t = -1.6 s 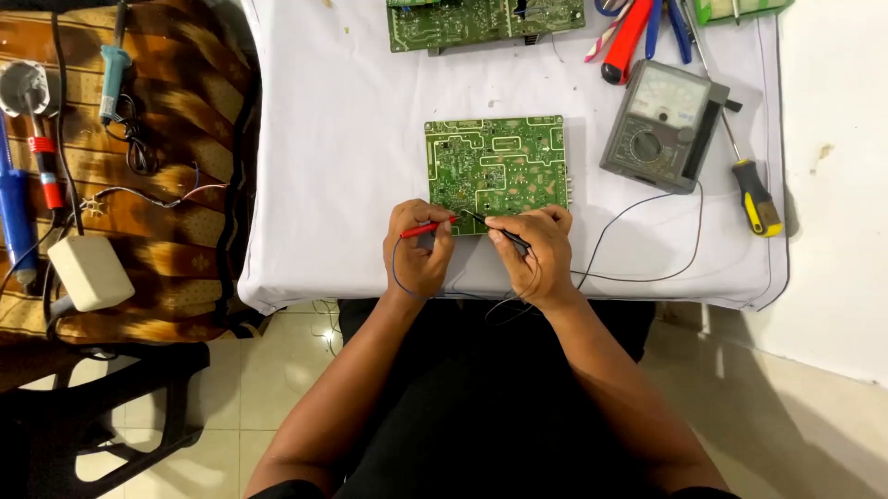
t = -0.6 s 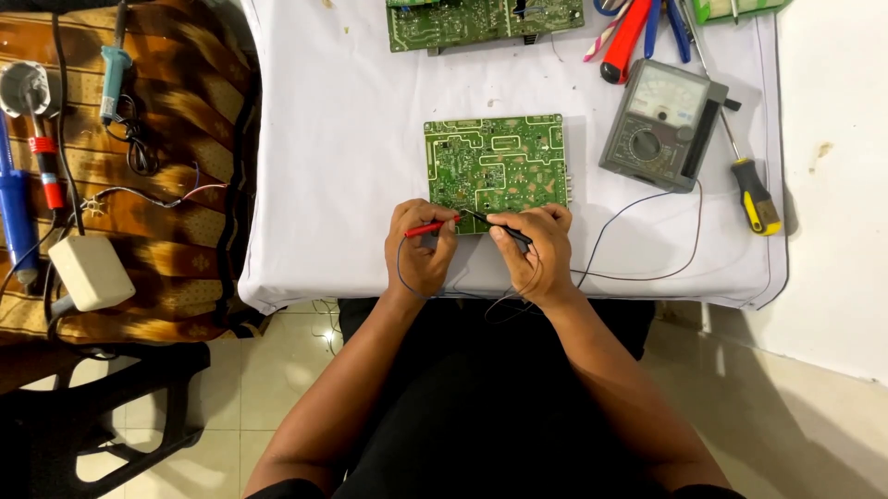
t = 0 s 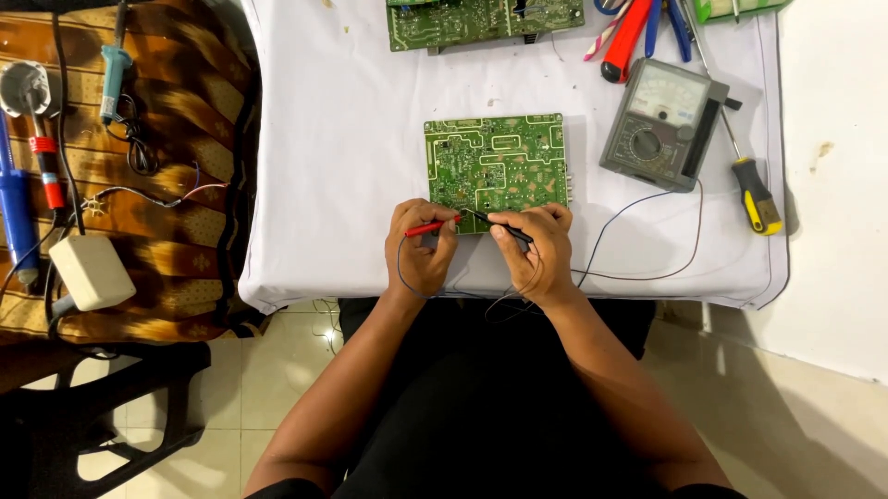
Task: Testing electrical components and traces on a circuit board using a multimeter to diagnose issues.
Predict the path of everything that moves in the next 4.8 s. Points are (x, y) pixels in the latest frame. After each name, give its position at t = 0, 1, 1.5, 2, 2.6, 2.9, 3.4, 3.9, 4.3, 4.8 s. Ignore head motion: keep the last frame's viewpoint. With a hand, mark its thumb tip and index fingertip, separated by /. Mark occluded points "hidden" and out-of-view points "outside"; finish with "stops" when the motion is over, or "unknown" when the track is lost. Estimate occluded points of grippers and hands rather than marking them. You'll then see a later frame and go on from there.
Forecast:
red multimeter probe: (431, 226) (429, 222) (429, 222) (429, 221) (429, 221) (429, 221) (416, 230) (407, 224) stops
black multimeter probe: (505, 227) (508, 230) (505, 230) (505, 230) (505, 230) (505, 229) (558, 218) (549, 219) (566, 199) (576, 195)
left hand: (450, 219)/(449, 218) (446, 214)/(444, 211) (446, 213)/(445, 213) (446, 214)/(444, 211) (446, 213)/(444, 212) (444, 214)/(444, 212) (435, 215)/(432, 214) (423, 210)/(423, 210) stops
right hand: (495, 227)/(491, 218) (497, 230)/(494, 223) (495, 230)/(491, 225) (494, 231)/(492, 225) (495, 230)/(492, 224) (494, 229)/(493, 223) (555, 214)/(547, 209) (541, 214)/(537, 206) (565, 207)/(562, 182) (577, 205)/(573, 175)

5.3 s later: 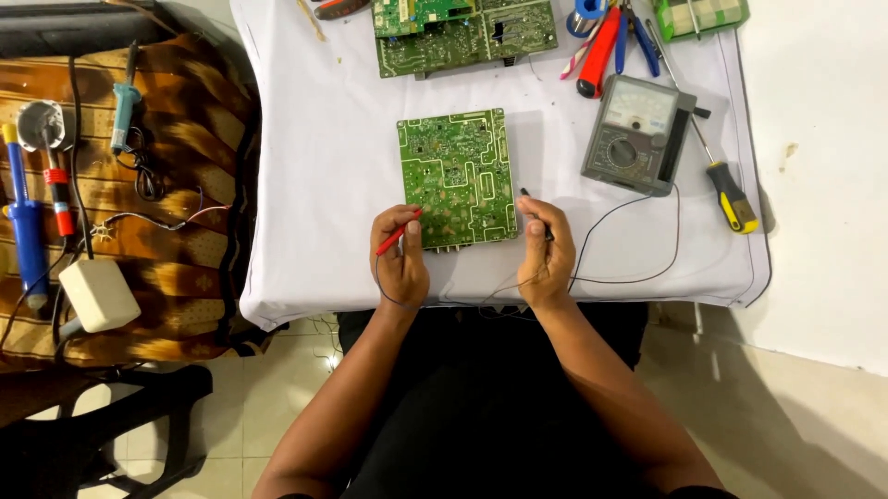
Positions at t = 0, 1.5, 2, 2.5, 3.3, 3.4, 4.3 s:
red multimeter probe: (398, 233) (427, 231) stops
black multimeter probe: (536, 215) (500, 233) (500, 234) (503, 236) (495, 234) stops
left hand: (412, 221)/(412, 219) (445, 221)/(443, 221) stops
right hand: (535, 220)/(523, 199) (489, 232)/(486, 226) (489, 235)/(485, 227) (490, 234)/(486, 228) (482, 234)/(480, 223) stops

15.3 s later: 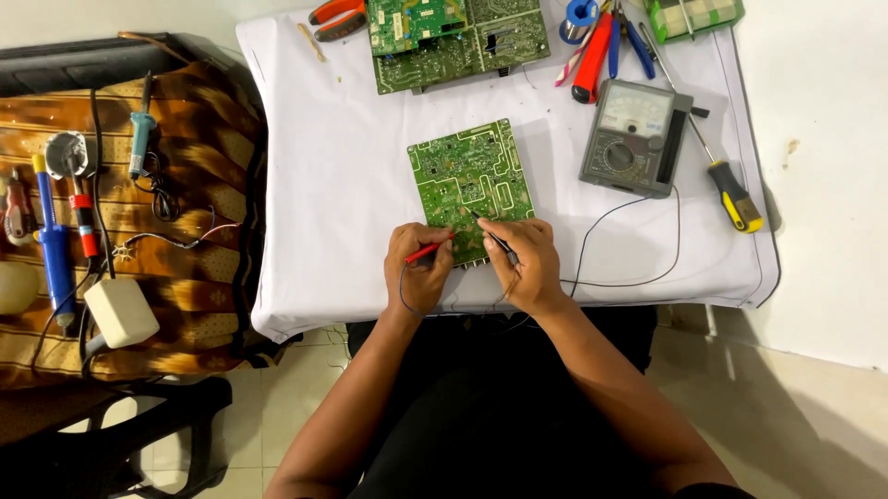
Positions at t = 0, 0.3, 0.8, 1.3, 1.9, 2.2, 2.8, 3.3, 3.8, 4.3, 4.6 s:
right hand: (486, 238)/(477, 220) (483, 241)/(474, 224) (483, 240)/(473, 224) (489, 241)/(479, 231) (493, 244)/(483, 234) (495, 244)/(485, 239) (493, 246)/(484, 242) (494, 245)/(484, 240) stops

